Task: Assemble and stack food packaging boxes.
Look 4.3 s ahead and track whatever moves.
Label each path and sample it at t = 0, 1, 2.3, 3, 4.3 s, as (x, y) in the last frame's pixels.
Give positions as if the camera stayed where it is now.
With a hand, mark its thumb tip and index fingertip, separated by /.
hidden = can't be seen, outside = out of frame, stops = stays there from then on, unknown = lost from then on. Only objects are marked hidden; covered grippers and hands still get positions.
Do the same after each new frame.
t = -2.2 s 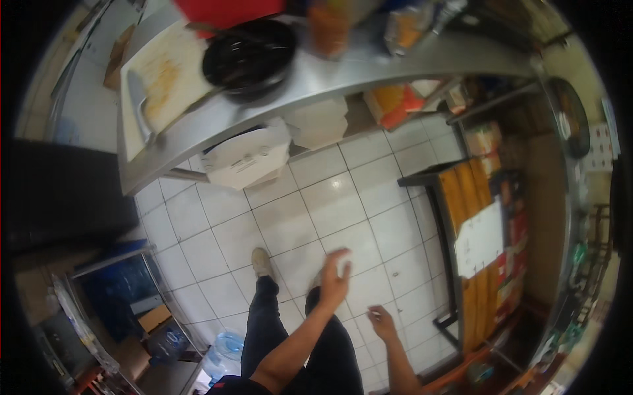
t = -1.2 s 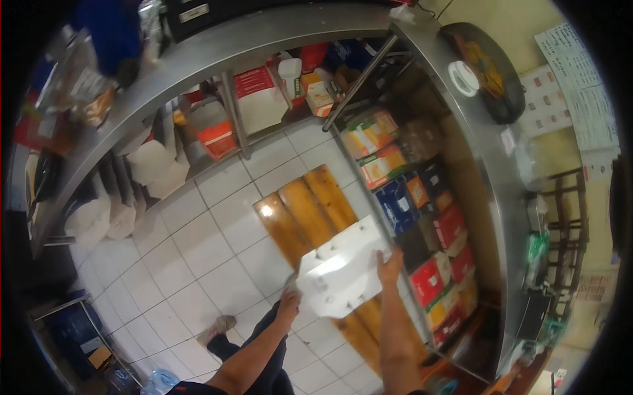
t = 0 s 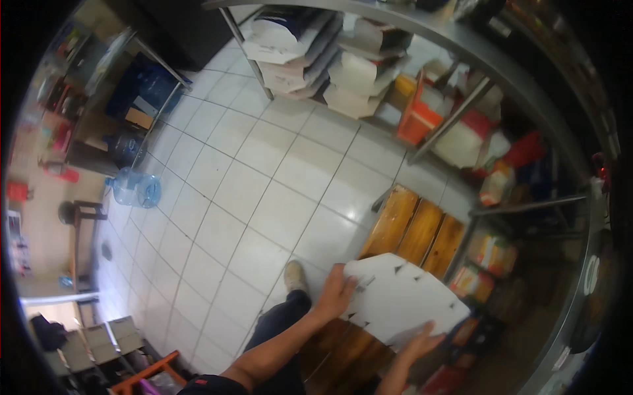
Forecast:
stack of flat white box blanks: (404, 299) (365, 330) (376, 342) stops
left hand: (353, 279)/(346, 268) (326, 316)/(312, 289) outside outside outside
right hand: (431, 322)/(439, 322) (378, 340)/(399, 334) outside outside outside

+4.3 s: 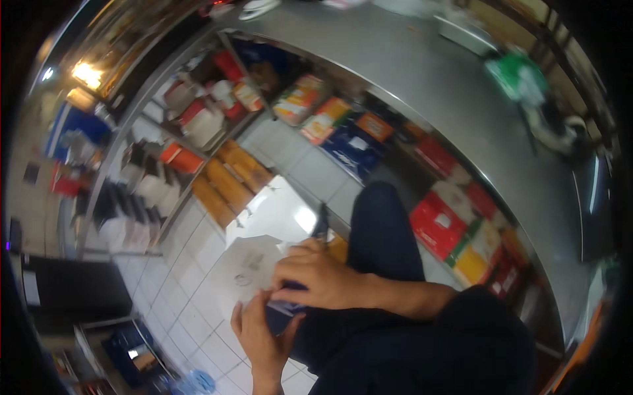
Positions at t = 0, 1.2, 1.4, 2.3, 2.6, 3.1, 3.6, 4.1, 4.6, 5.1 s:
blue and white food box: (274, 284) (233, 286) (219, 293) (236, 276) (264, 302) (270, 294) (244, 222) (223, 185) stops
blue and white food box: hidden hidden hidden hidden hidden hidden hidden hidden (273, 241) (319, 293)
left hand: (301, 316)/(266, 289) (233, 292)/(239, 275) (226, 303)/(233, 284) (226, 322)/(232, 299) (250, 337)/(252, 320) (257, 307)/(257, 320) (271, 255)/(257, 245) (300, 228)/(272, 202) (302, 265)/(299, 256) (327, 307)/(323, 294)
right hand: (282, 297)/(286, 287) (278, 311)/(266, 302) (270, 321)/(257, 310) (283, 304)/(269, 278) (282, 273)/(257, 255) (281, 301)/(271, 284) (322, 226)/(316, 200) (325, 231)/(317, 225) (320, 225)/(316, 217) (313, 268)/(315, 240)

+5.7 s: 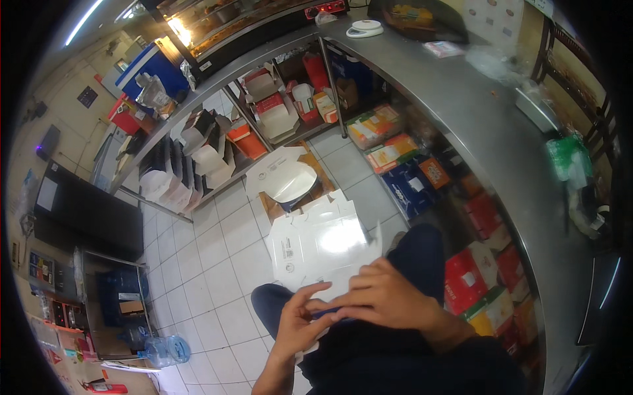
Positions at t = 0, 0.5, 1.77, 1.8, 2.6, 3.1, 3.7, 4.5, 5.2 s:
blue and white food box: (334, 306) (356, 289) (319, 273) (324, 272) (292, 287) (302, 286) (303, 287) (325, 266) (331, 287)
left hand: (333, 318)/(322, 285) (331, 317)/(334, 305) (331, 312)/(320, 292) (331, 312)/(319, 293) (291, 285)/(298, 278) (308, 295)/(323, 286) (312, 301)/(325, 287) (311, 292)/(312, 299) (327, 288)/(322, 288)
right hand: (343, 316)/(337, 301) (363, 286)/(365, 280) (338, 272)/(351, 244) (350, 262)/(367, 240) (335, 296)/(326, 281) (333, 306)/(328, 285) (327, 310)/(329, 289) (358, 245)/(357, 241) (343, 301)/(337, 271)

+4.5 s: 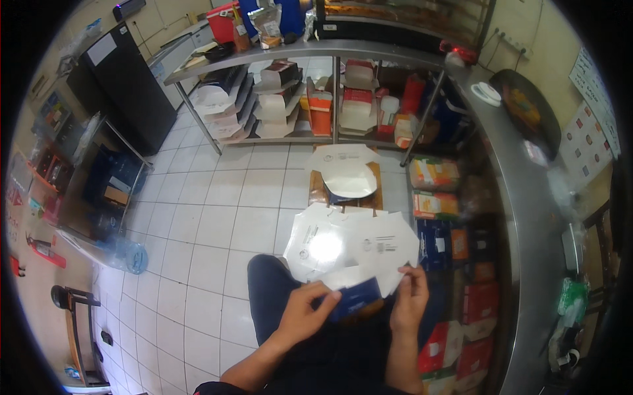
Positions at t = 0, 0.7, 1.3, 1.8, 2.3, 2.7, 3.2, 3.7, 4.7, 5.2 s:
blue and white food box: (364, 278) (356, 299) (355, 159) (350, 169) stops
blue and white food box: hidden hidden hidden hidden (352, 259) (367, 278) (388, 305) (393, 295) (369, 312) (354, 285)
left hand: (338, 295)/(333, 301) (355, 299)/(349, 296) (376, 197)/(384, 186) (365, 219)/(373, 197) (336, 297)/(352, 279) (341, 282)/(342, 281) (342, 305)/(343, 283) (324, 326)/(337, 289) (317, 320)/(331, 294) (322, 309)/(351, 283)
right hand: (403, 275)/(401, 271) (358, 317)/(369, 287) (402, 269)/(403, 262) (396, 266)/(394, 262) (388, 269)/(387, 265) (368, 288)/(384, 272) (372, 322)/(383, 310) (370, 320)/(378, 310) (343, 326)/(345, 322) (368, 285)/(388, 271)

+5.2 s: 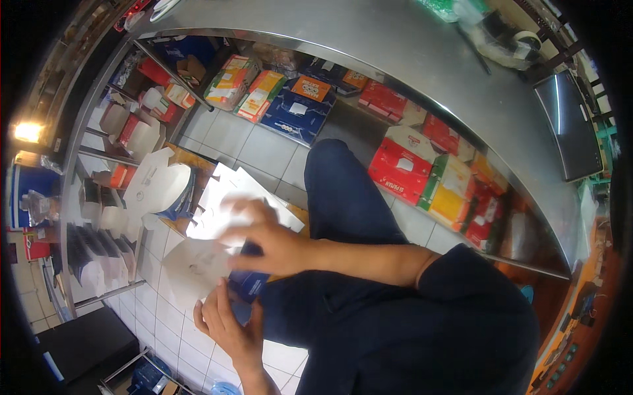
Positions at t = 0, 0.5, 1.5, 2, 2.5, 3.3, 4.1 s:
blue and white food box: (229, 272) (240, 265) (200, 295) (245, 259) (250, 251) (218, 179) (156, 184)
left hand: (253, 304)/(219, 280) (212, 297)/(221, 268) (204, 317)/(207, 288) (238, 291)/(249, 283) (231, 274)/(238, 281) (260, 249)/(230, 238) (284, 252)/(274, 236)
right hand: (235, 258)/(229, 229) (252, 267)/(234, 263) (236, 305)/(214, 286) (258, 208)/(229, 208) (243, 230)/(237, 218) (251, 173)/(241, 155) (208, 156)/(208, 158)

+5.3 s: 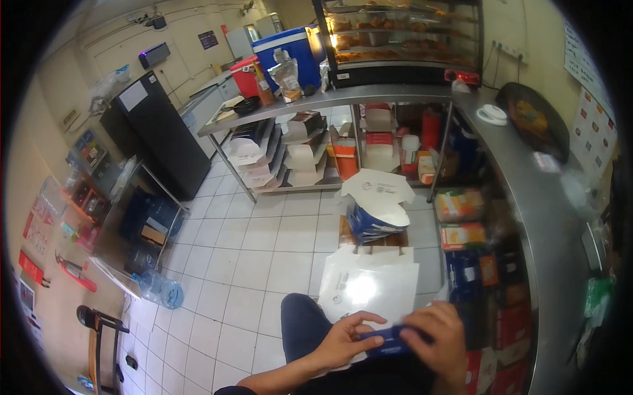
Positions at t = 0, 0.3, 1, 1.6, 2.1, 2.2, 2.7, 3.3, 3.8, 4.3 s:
blue and white food box: (388, 339) (386, 342) (393, 340) (398, 334) (386, 333) (386, 334) (380, 313) (360, 315) (358, 308) (348, 312)
left hand: (378, 340)/(383, 323) (383, 346)/(388, 324) (381, 353)/(389, 322) (375, 336)/(380, 328) (371, 333)/(369, 311) (371, 332)/(368, 308) (374, 338)/(388, 314) (361, 310)/(375, 305) (354, 312)/(367, 314) (335, 324)/(351, 318)
right hand: (403, 331)/(410, 319) (391, 350)/(402, 334) (410, 343)/(414, 330) (411, 334)/(414, 328) (394, 335)/(397, 329) (394, 334)/(397, 329) (399, 318)/(406, 305) (399, 327)/(392, 320) (375, 347)/(381, 329) (361, 355)/(370, 331)

